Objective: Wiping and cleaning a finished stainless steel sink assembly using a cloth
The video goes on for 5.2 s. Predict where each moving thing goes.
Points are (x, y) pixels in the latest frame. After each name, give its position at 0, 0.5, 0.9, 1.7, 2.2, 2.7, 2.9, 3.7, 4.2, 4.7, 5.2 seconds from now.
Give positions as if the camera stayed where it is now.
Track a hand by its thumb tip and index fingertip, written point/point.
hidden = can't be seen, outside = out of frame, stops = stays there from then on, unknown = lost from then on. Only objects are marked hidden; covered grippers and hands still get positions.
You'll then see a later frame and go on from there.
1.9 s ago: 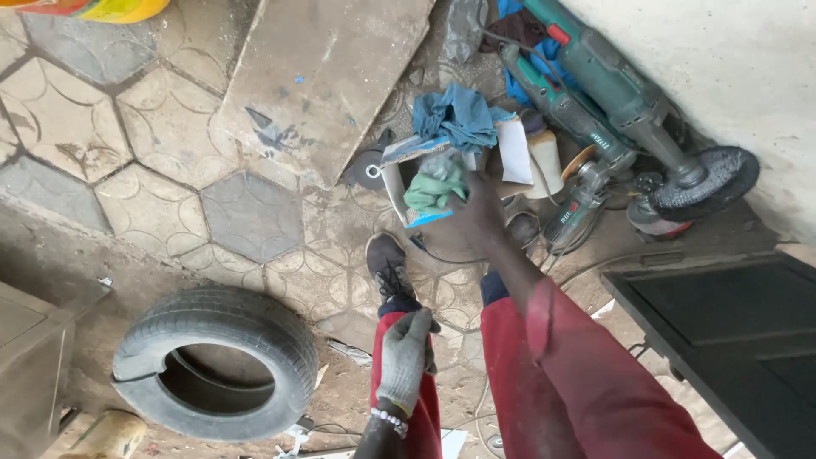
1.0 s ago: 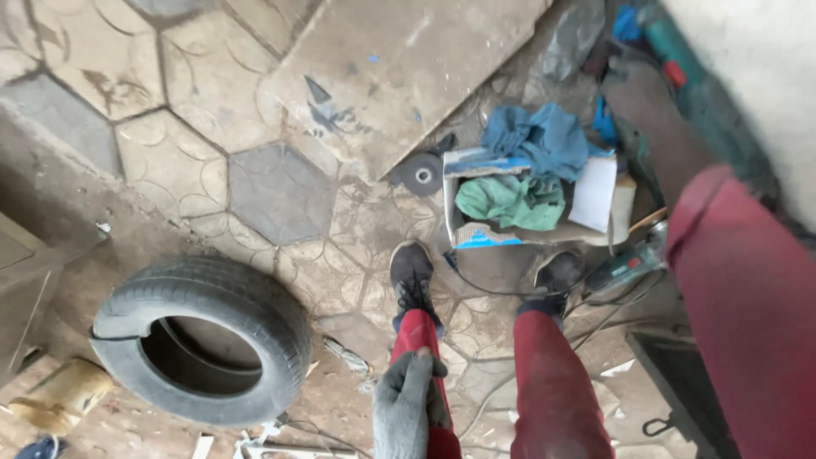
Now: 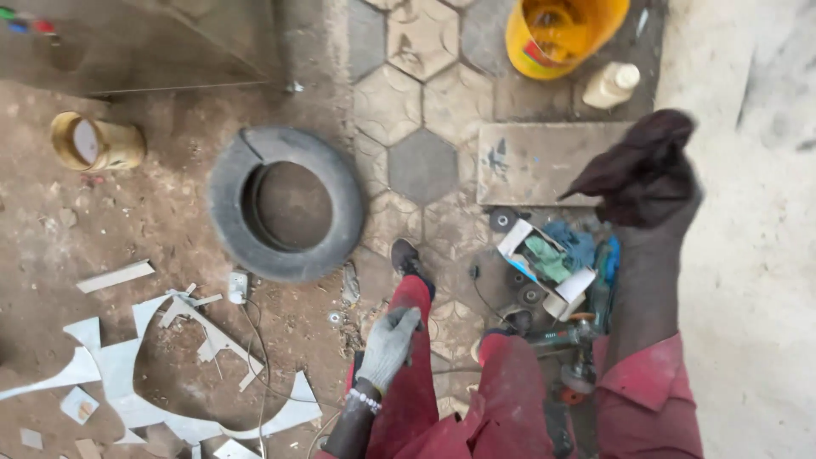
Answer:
dark maroon cloth: (634, 166) (297, 77) outside outside outside outside outside outside outside outside outside
left hand: (414, 309)/(416, 332) (101, 127)/(124, 144) outside outside outside outside outside outside outside outside outside
right hand: (672, 158)/(648, 134) (248, 27)/(242, 22) outside outside outside outside outside outside outside outside outside

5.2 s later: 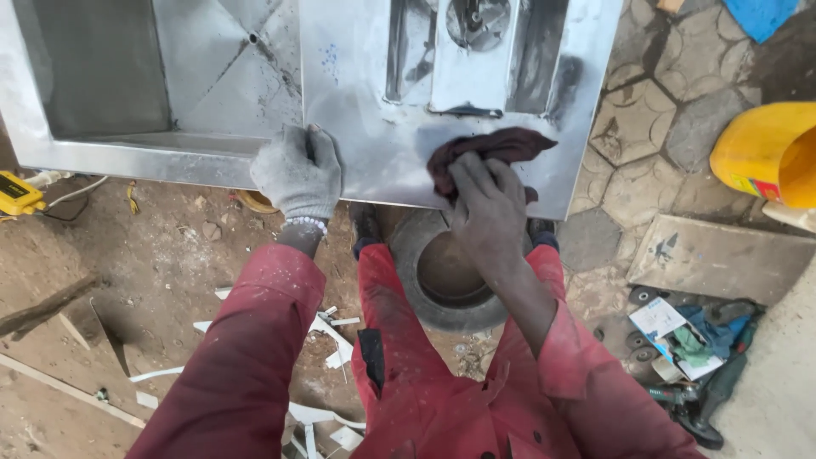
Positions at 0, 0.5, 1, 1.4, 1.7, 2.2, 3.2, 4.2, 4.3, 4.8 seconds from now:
dark maroon cloth: (482, 153) (490, 140) (480, 156) (484, 150) (482, 148) (514, 133) (525, 129) (404, 129) (426, 154) (746, 184)
right hand: (459, 179)/(454, 153) (462, 168)/(463, 142) (458, 189)/(455, 173) (457, 189)/(455, 169) (455, 179)/(460, 159) (481, 137)/(502, 130) (494, 128)/(514, 123) (379, 183)/(381, 143) (398, 193)/(403, 157) (752, 193)/(737, 190)

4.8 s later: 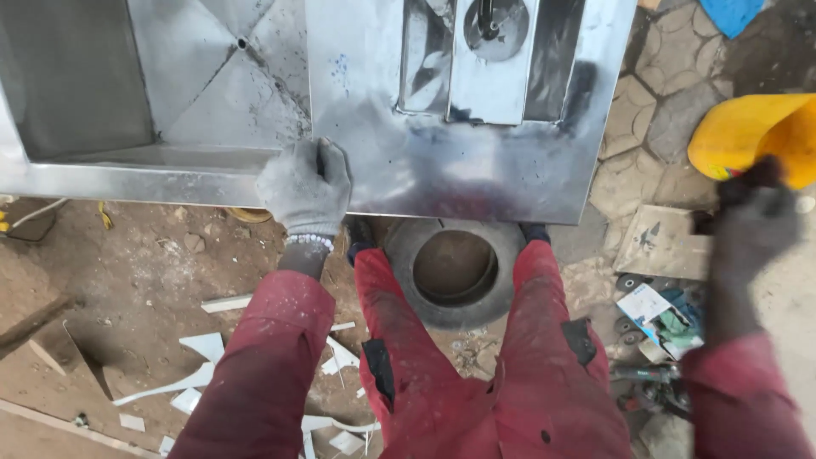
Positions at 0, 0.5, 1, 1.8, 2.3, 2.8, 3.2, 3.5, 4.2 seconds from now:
dark maroon cloth: (746, 186) (487, 168) (504, 156) (499, 147) (410, 150) (484, 32) (483, 21) (473, 73) outside
right hand: (752, 195)/(736, 192) (470, 202)/(473, 183) (480, 183)/(498, 164) (479, 154)/(501, 143) (400, 200)/(393, 181) (416, 94)/(437, 28) (427, 63)/outside outside outside

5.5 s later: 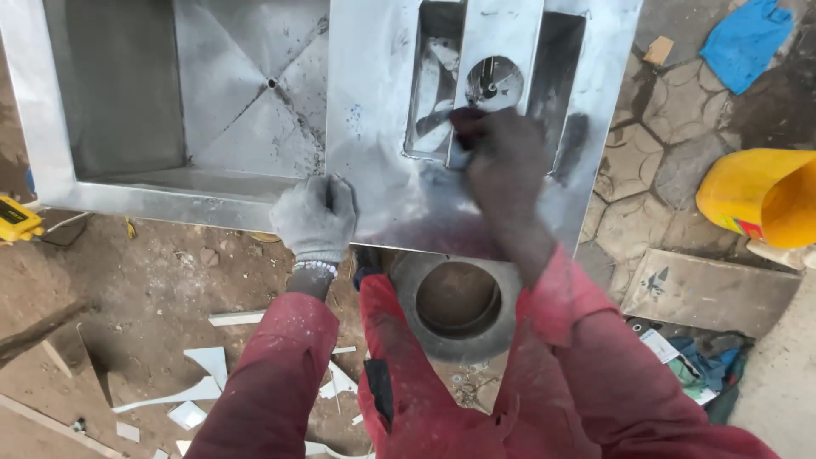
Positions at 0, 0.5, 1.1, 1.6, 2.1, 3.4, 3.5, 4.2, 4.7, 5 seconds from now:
dark maroon cloth: (474, 125) (513, 136) (525, 6) (514, 77) outside (419, 10) (418, 8) outside (508, 33) (571, 54)
right hand: (464, 143)/(453, 143) (522, 145)/(526, 130) (541, 15)/(539, 29) (527, 74)/(515, 62) (513, 17)/(483, 5) (435, 8)/(425, 25) (425, 9)/(422, 20) (395, 22)/(365, 37) unknown

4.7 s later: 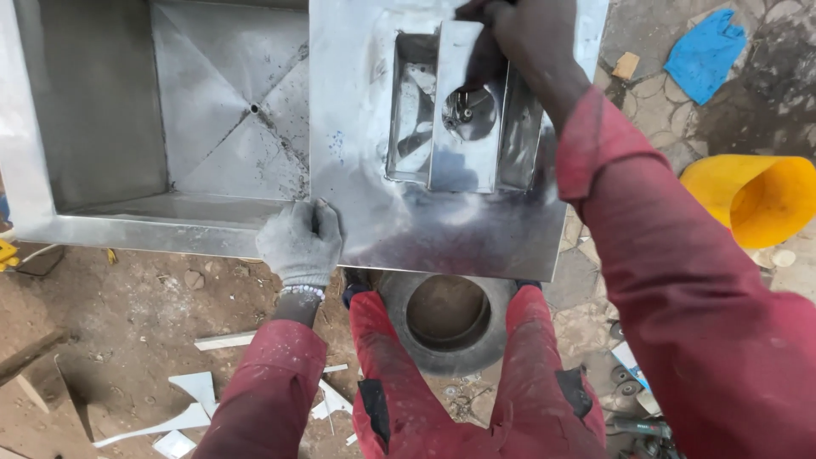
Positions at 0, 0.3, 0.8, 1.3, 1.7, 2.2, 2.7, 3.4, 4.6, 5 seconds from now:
dark maroon cloth: (483, 54) (544, 72) (534, 181) (487, 204) (422, 155) (420, 138) (495, 48) (490, 125) (448, 179) (441, 177)

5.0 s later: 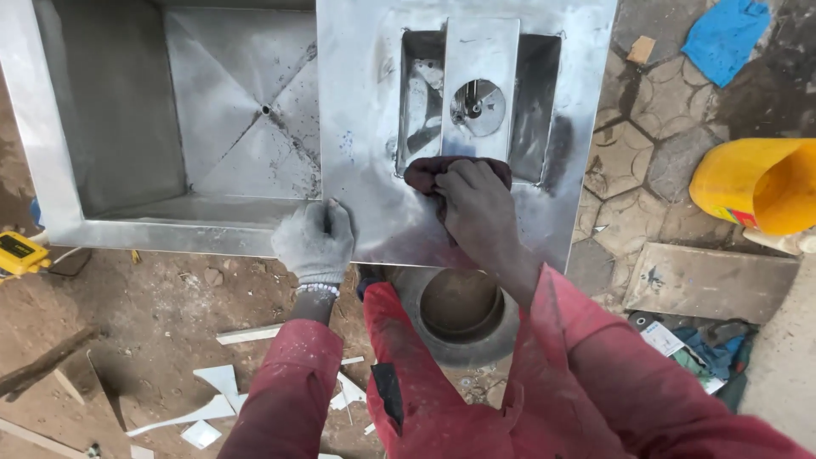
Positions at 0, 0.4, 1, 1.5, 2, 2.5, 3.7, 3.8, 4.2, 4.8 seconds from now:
dark maroon cloth: (449, 172) (477, 180) (511, 87) (480, 28) (441, 20) (427, 34) (481, 28) (470, 33) (505, 34) (469, 151)
right hand: (438, 184)/(440, 186) (459, 197)/(461, 205) (518, 86)/(526, 89) (484, 13)/(491, 21) (463, 19)/(460, 28) (453, 26)/(452, 35) (504, 75)/(468, 61) (492, 89)/(461, 65) (505, 86)/(492, 41) (469, 205)/(446, 161)

